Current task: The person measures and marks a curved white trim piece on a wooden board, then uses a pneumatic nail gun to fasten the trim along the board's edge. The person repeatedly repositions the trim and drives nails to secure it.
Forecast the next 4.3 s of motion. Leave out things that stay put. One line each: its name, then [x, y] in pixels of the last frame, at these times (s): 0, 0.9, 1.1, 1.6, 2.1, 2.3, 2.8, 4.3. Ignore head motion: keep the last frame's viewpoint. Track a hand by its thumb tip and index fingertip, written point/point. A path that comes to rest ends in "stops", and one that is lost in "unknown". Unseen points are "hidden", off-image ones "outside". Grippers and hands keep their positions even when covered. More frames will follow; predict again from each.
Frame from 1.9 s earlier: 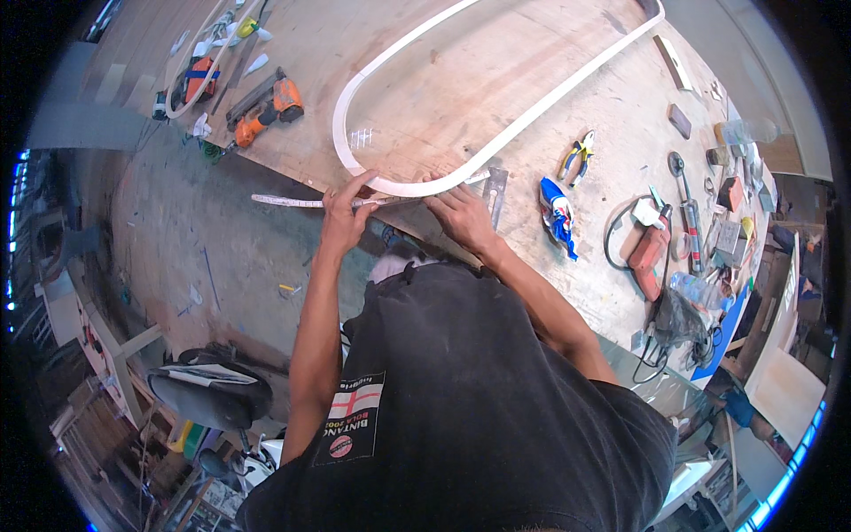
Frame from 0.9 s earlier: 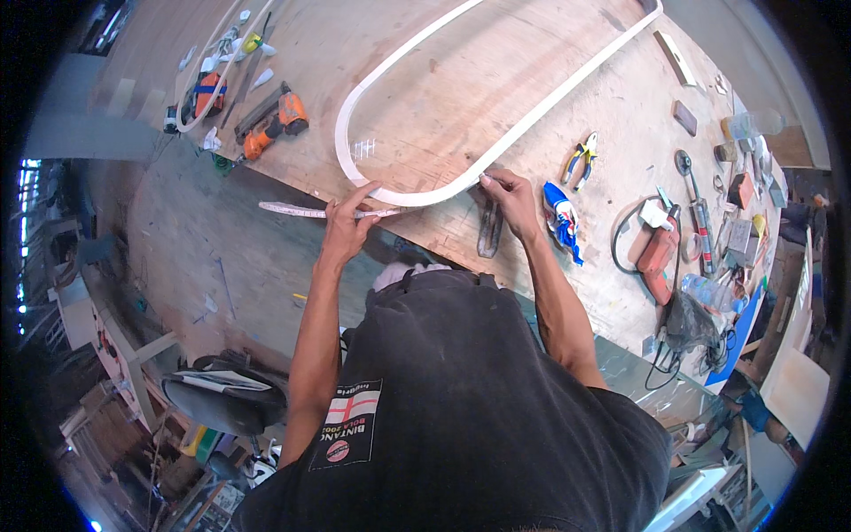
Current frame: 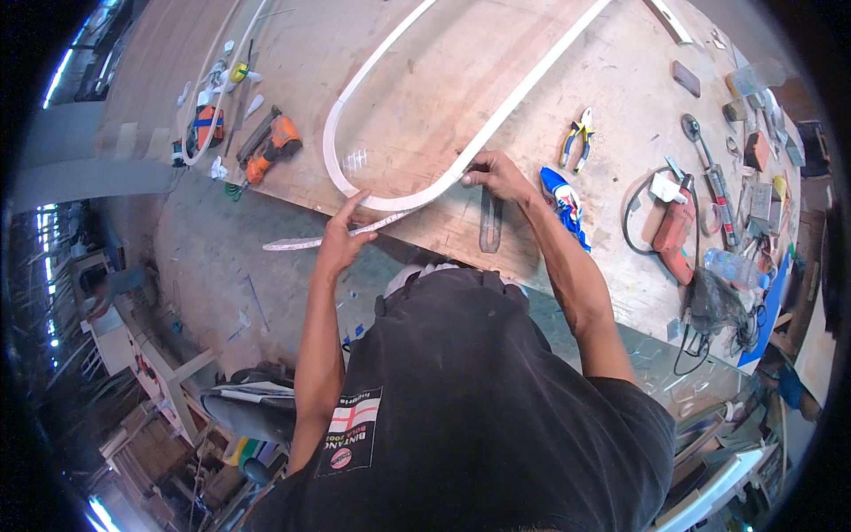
white curved oval trim frame: [495, 122] [484, 123] [487, 123] [481, 120] [476, 129] [472, 133] [470, 129] [480, 128]
thin white notched strip: [314, 242] [313, 270] [332, 256] [345, 251] stops
left hand: [374, 240]/[367, 191] [384, 230]/[357, 192] [410, 209]/[384, 177] [438, 192]/[427, 180] stops
right hand: [461, 182]/[454, 171] [449, 189]/[435, 174] [448, 189]/[435, 174] [442, 189]/[431, 177] [446, 188]/[432, 174] [447, 184]/[434, 174] [443, 180]/[431, 170] [450, 187]/[437, 177]

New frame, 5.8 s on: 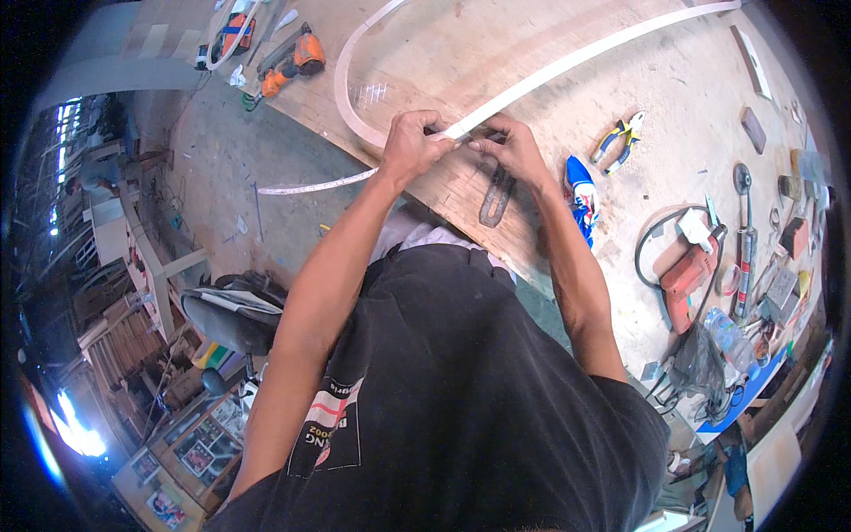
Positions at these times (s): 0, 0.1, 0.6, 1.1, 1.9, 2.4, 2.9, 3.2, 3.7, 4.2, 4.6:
white curved oval trim frame: [519, 89] [518, 90] [517, 92] [541, 78] [518, 87] stops
right hand: [473, 144]/[471, 130] [471, 146]/[472, 132] [483, 145]/[483, 136] [484, 128]/[479, 110] [460, 140]/[459, 135] [460, 139]/[457, 137] [462, 140]/[458, 138] [463, 139]/[459, 137] [478, 140]/[479, 130] [466, 140]/[466, 132] [463, 139]/[460, 135]

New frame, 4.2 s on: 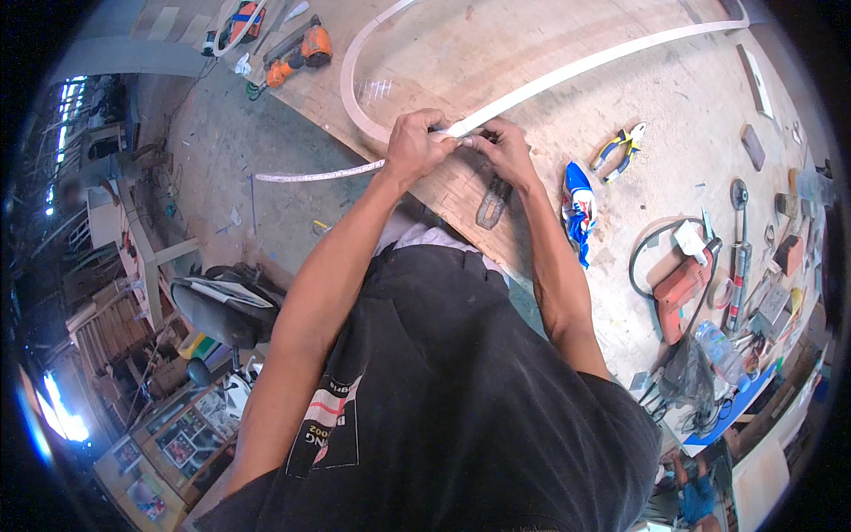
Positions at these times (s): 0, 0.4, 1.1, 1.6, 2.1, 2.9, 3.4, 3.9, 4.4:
white curved oval trim frame: [524, 92] [524, 93] [523, 95] [527, 93] [531, 97] [566, 100] [572, 79] [588, 97] [577, 91]
thin white notched strip: [339, 174] [339, 173] [340, 173] [341, 172] [331, 176] [348, 186] [369, 194] [374, 195] [375, 190]
orange pneumatic nail gun with green hose: [299, 52] [299, 52] [299, 52] [299, 52] [299, 52] [299, 52] [322, 54] [324, 48] [316, 53]
left hand: [455, 140]/[446, 130] [456, 141]/[446, 131] [458, 140]/[447, 130] [458, 142]/[447, 133] [463, 144]/[452, 135] [491, 157]/[491, 145] [517, 169]/[515, 152] [529, 167]/[528, 145] [524, 169]/[523, 149]
right hand: [468, 140]/[469, 132] [465, 139]/[462, 136] [467, 140]/[462, 136] [471, 144]/[469, 136] [485, 138]/[486, 132] [323, 78]/[329, 71] [319, 52]/[331, 65] [313, 44]/[325, 51] [305, 34]/[313, 34]

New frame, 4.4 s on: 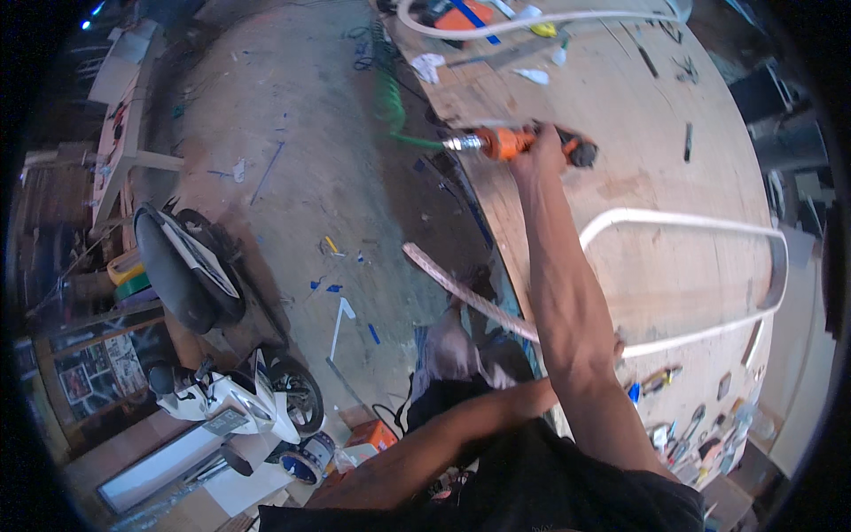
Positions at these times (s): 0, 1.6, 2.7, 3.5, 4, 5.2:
white curved oval trim frame: [672, 342] [687, 343] [689, 340] [689, 340] [662, 338] [644, 330]
thin white notched strip: [465, 295] [487, 305] stops
orange pneumatic nail gun with green hose: [529, 144] [642, 395] [644, 393] [641, 391] [644, 421] [632, 422]
left hand: [606, 364]/[612, 350] [601, 346]/[606, 341] [603, 344]/[606, 338] [602, 343]/[605, 337] [604, 338]/[603, 332] [589, 335]/[599, 321]
right hand: [542, 119]/[544, 123] [634, 397]/[639, 381] [635, 397]/[648, 371] [632, 392]/[641, 371] [643, 415]/[650, 401] [629, 420]/[643, 400]

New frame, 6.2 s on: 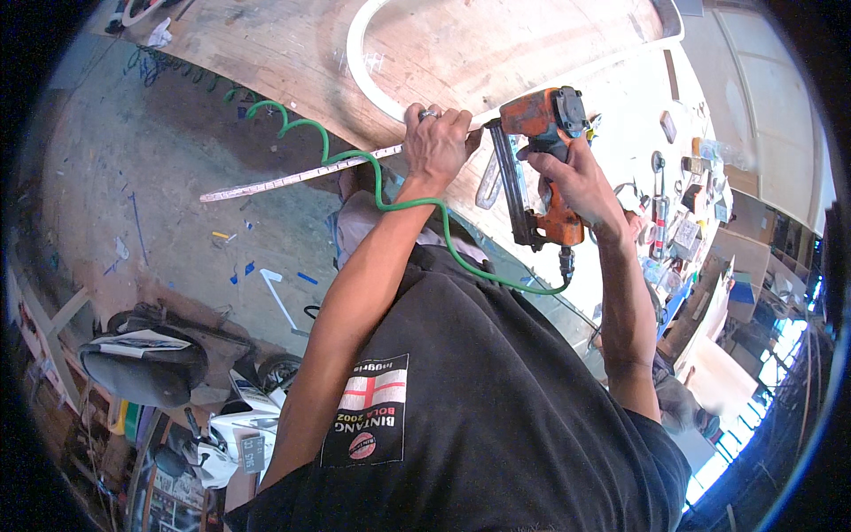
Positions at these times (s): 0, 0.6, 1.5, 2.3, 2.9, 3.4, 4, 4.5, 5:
white curved oval trim frame: [489, 116] [488, 117] [484, 119] [482, 122] [479, 125] stops
orange pneumatic nail gun with green hose: [541, 156] [540, 156] [537, 158] [537, 161] [533, 161] [534, 159] [529, 163] stops
left hand: [476, 132]/[466, 121] [475, 134]/[466, 121] [465, 134]/[457, 131] [456, 138]/[451, 124] [461, 135]/[454, 128] [458, 138]/[454, 130] stops
right hand: [533, 161]/[535, 130] [534, 155]/[529, 144] [530, 163]/[532, 131] [533, 161]/[531, 135] [527, 163]/[526, 139] [527, 160]/[527, 136] [521, 162]/[518, 143] [522, 163]/[518, 146] [521, 166]/[525, 140]

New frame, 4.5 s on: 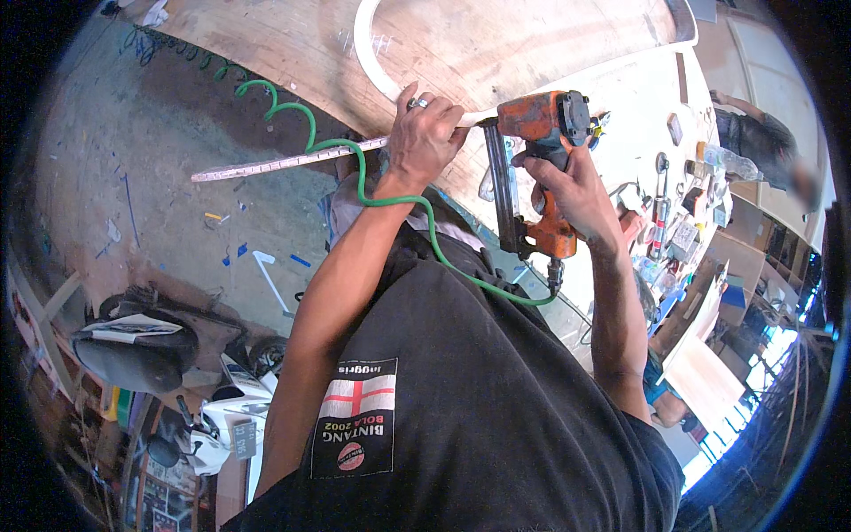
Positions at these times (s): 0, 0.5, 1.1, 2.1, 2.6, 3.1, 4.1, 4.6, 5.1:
white curved oval trim frame: [481, 116] [487, 119] [569, 120] [552, 77] [552, 77] [524, 121] [526, 102] [521, 110] [497, 123]
thin white notched strip: [299, 161] [297, 158] [285, 146] [291, 135] [322, 139] [334, 143] [271, 117] [284, 129] [284, 139]
orange pneumatic nail gun with green hose: [539, 161] [536, 164] [594, 200] [449, 161] [510, 266] [506, 268] [522, 277] [539, 255] [529, 194]
left hand: [462, 128]/[461, 118] [460, 128]/[459, 114] [428, 119]/[421, 84] [217, 123]/[200, 106] [291, 228]/[306, 184] [401, 142]/[407, 101] [466, 121]/[463, 104] [448, 133]/[449, 115] [459, 139]/[450, 127]
right hand: [532, 159]/[528, 140] [530, 162]/[535, 134] [605, 192]/[607, 170] [467, 158]/[481, 132] [529, 263]/[546, 244] [513, 262]/[525, 249] [533, 267]/[545, 253] [542, 246]/[552, 231] [521, 201]/[539, 170]

